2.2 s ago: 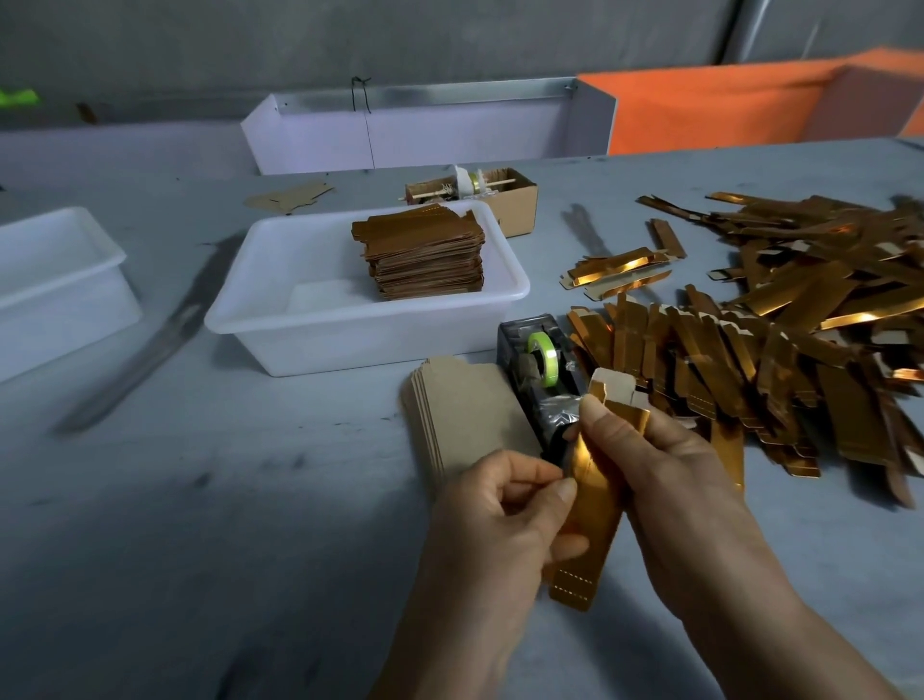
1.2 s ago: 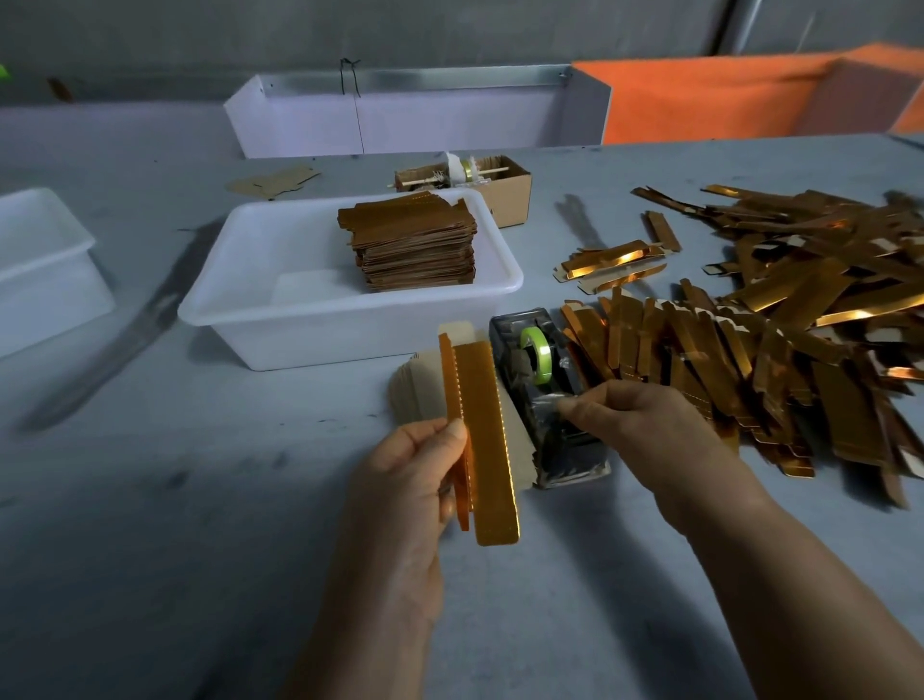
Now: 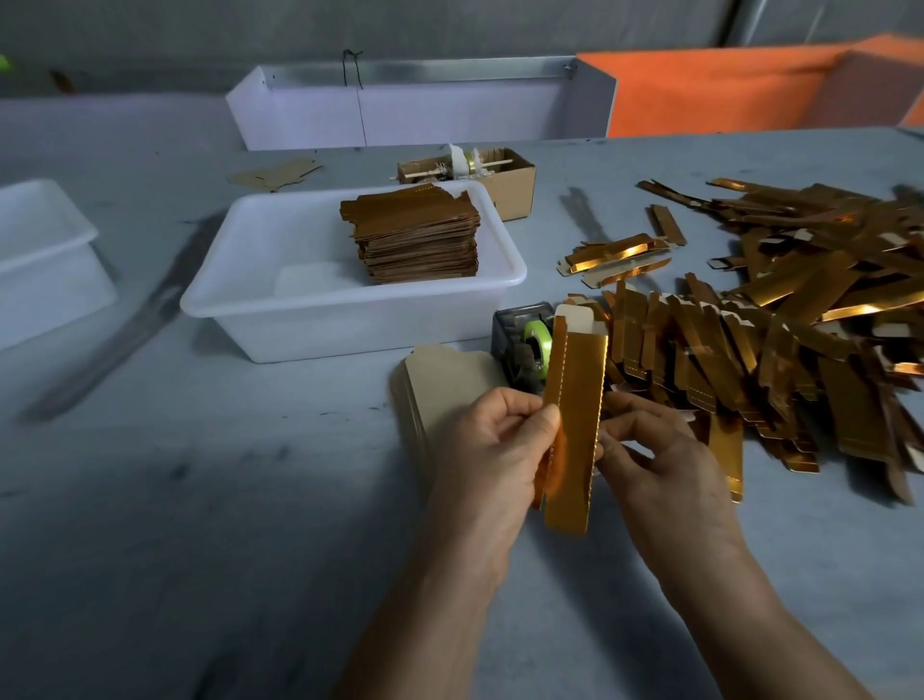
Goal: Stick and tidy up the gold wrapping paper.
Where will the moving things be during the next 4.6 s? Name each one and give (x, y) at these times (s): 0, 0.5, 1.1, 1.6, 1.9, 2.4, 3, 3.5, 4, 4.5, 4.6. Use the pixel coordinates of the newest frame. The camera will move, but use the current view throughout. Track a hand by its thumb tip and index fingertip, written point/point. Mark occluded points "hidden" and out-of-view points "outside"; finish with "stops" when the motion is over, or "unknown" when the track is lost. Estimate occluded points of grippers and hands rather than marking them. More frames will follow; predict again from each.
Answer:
gold foil carton blank: (575, 421) (577, 424) (583, 440) (588, 446) (585, 448) (594, 423) (597, 449) (599, 460) hidden hidden hidden
gold foil carton blank: (449, 395) (449, 395) (449, 395) (449, 395) (449, 395) (449, 395) (449, 395) (449, 395) (470, 418) (464, 380) (508, 386)
left hand: (555, 406)/(561, 414) (558, 397)/(563, 401) (572, 431)/(579, 429) (577, 434)/(590, 433) (568, 434)/(587, 444) (563, 433)/(586, 443) (573, 456)/(591, 463) (572, 479)/(571, 470) (458, 424)/(421, 428) (425, 404)/(425, 415) (457, 414)/(458, 428)
right hand: (581, 433)/(580, 451) (592, 436)/(588, 441) (627, 459)/(576, 462) (586, 443)/(596, 374) (574, 445)/(601, 403) (562, 450)/(618, 402) (591, 469)/(574, 444) (600, 485)/(577, 455) (746, 322)/(780, 308) (652, 408)/(626, 368) (615, 421)/(581, 378)

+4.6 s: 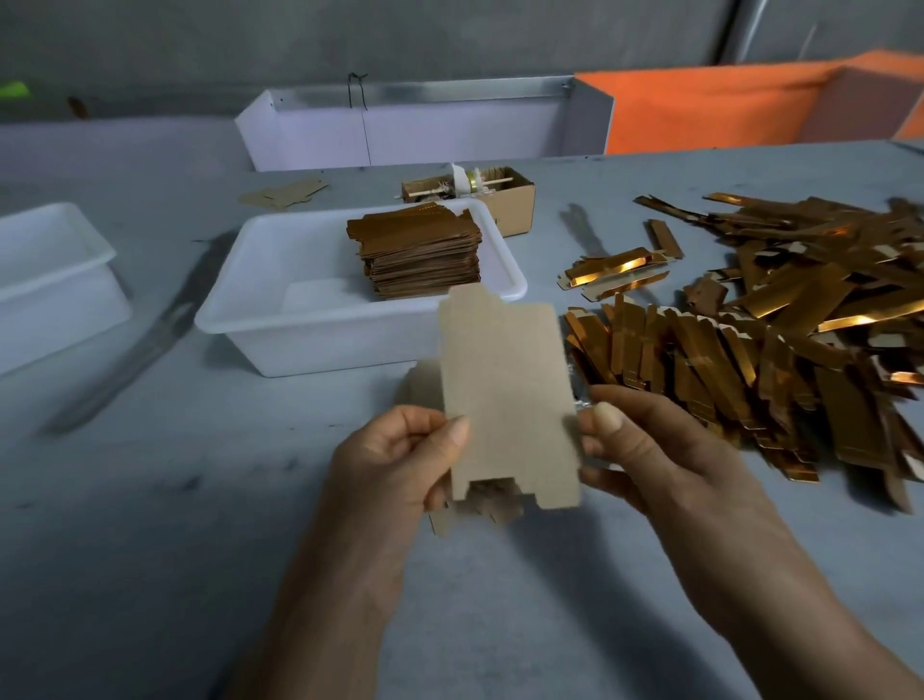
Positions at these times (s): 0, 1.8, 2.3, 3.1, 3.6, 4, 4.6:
gold foil carton blank: (508, 397) (572, 503) (568, 501) (587, 489) (493, 449) (501, 453) (529, 449)
left hand: (461, 425)/(462, 438) (570, 472)/(564, 451) (545, 459)/(547, 456) (495, 466)/(481, 464) (474, 435)/(484, 445) (482, 445)/(491, 445) (505, 436)/(515, 444)
right hand: (611, 430)/(579, 389) (575, 462)/(546, 451) (581, 445)/(551, 451) (586, 446)/(567, 466) (608, 378)/(605, 395) (571, 404)/(573, 426) (586, 401)/(588, 420)

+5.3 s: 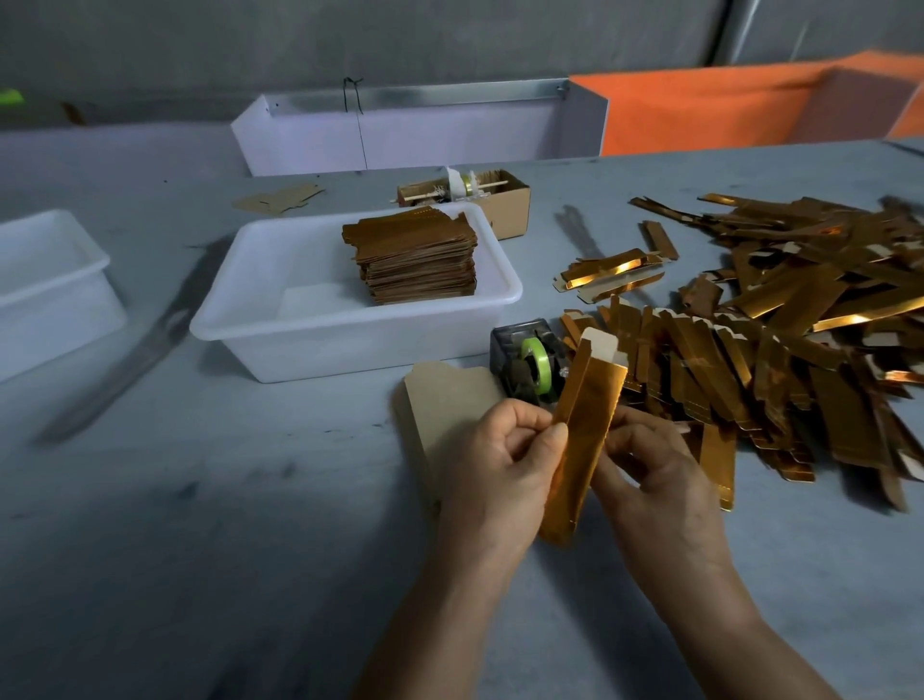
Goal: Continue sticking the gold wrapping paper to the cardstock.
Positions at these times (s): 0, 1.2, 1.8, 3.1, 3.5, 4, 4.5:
gold foil carton blank: (582, 436) (570, 462) (576, 461) (589, 446) (593, 497) (678, 360) (700, 358)
gold foil carton blank: (452, 410) (452, 410) (452, 410) (452, 410) (452, 410) (452, 410) (461, 435)
left hand: (563, 418)/(568, 423) (562, 453)/(567, 451) (565, 447)/(576, 442) (556, 453)/(581, 461) (571, 499)/(572, 484) (486, 431)/(451, 438) (425, 442)/(417, 453)
right hand: (577, 449)/(582, 458) (616, 478)/(573, 460) (573, 452)/(583, 359) (580, 475)/(584, 442) (591, 493)/(573, 464) (684, 333)/(674, 318) (580, 424)/(570, 395)

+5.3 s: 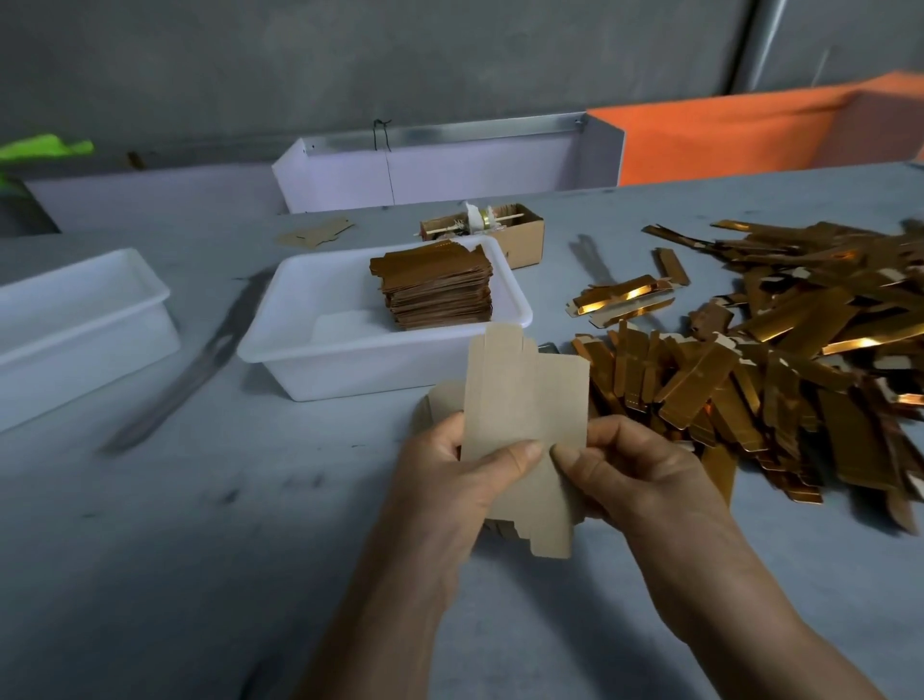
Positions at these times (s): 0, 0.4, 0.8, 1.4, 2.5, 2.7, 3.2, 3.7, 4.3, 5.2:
gold foil carton blank: (525, 437) (526, 430) (522, 457) (517, 482) (558, 518) (517, 475) (515, 463) (545, 479) (553, 478) (558, 458)
left hand: (553, 447)/(528, 421) (544, 447)/(545, 439) (532, 444)/(544, 469) (513, 473)/(511, 460) (552, 516)/(555, 520) (503, 469)/(514, 463) (503, 451)/(517, 459) (528, 463)/(538, 466) (535, 463)/(545, 464) (543, 440)/(550, 437)
right hand: (555, 450)/(549, 452) (558, 450)/(552, 421) (532, 469)/(533, 434) (529, 454)/(502, 445) (544, 458)/(532, 477) (600, 394)/(576, 414) (566, 422)/(572, 440) (574, 430)/(563, 442) (581, 456)/(584, 473) (620, 452)/(617, 458)

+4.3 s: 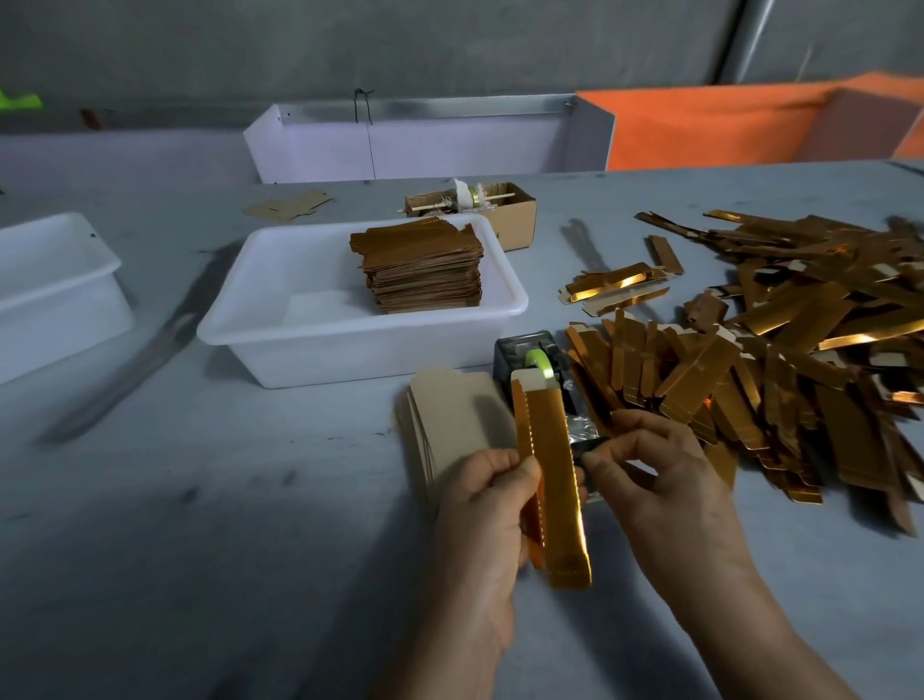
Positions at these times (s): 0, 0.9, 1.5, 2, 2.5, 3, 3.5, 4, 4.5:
gold foil carton blank: (552, 478) (555, 458) (565, 474) (567, 484) (573, 450) (548, 448) (550, 459) (562, 497) (684, 386)
left hand: (532, 462)/(542, 462) (542, 437)/(550, 434) (562, 464)/(570, 460) (581, 457)/(586, 468) (561, 450)/(584, 472) (530, 445)/(554, 468) (525, 462)/(552, 474) (542, 506)/(560, 495) (469, 437)/(419, 454)
right hand: (582, 454)/(585, 473) (626, 451)/(624, 458) (591, 476)/(553, 464) (570, 472)/(592, 434) (554, 472)/(587, 427) (603, 479)/(623, 439) (561, 481)/(552, 453) (584, 490)/(571, 468) (719, 332)/(759, 311)

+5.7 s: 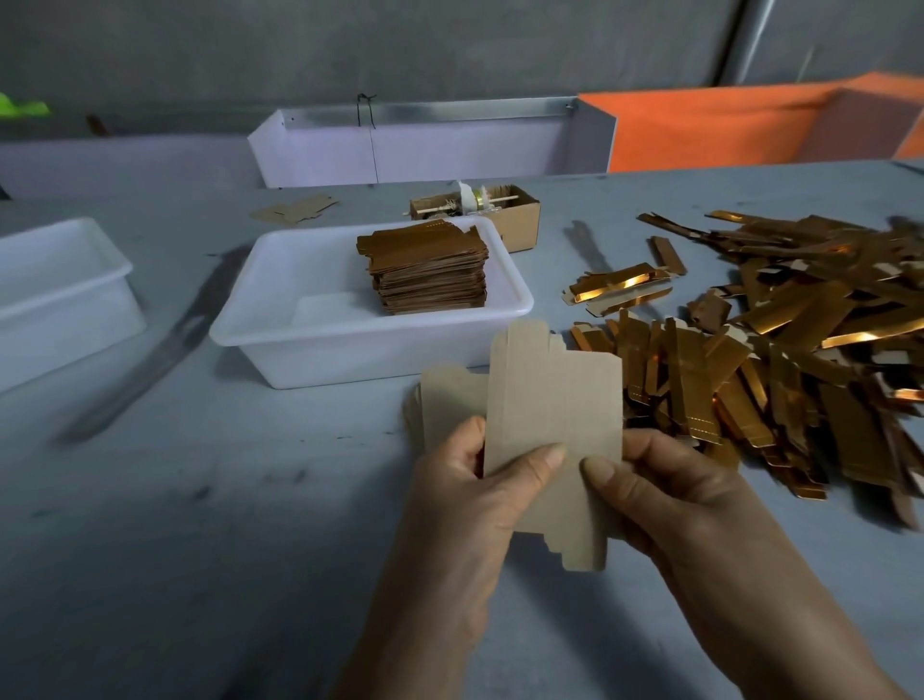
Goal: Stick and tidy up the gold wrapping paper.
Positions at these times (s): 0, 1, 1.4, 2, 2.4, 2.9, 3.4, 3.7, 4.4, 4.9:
gold foil carton blank: (554, 440) (532, 474) (543, 500) (567, 517) (588, 467) (590, 518) (495, 447) (521, 459) (553, 457) (578, 452)
left hand: (567, 456)/(547, 425) (556, 463)/(567, 463) (550, 480)/(574, 480) (546, 478)/(543, 481) (555, 545)/(552, 530) (574, 516)/(573, 514) (478, 433)/(491, 437) (505, 443)/(515, 448) (533, 440)/(542, 442) (559, 428)/(568, 430)
right hand: (605, 480)/(571, 454) (569, 482)/(549, 464) (567, 494)/(572, 444) (570, 467)/(546, 451) (572, 442)/(545, 444) (593, 438)/(568, 473) (572, 407)/(575, 424) (569, 418)/(570, 441) (593, 436)/(594, 456) (586, 454)/(585, 469)

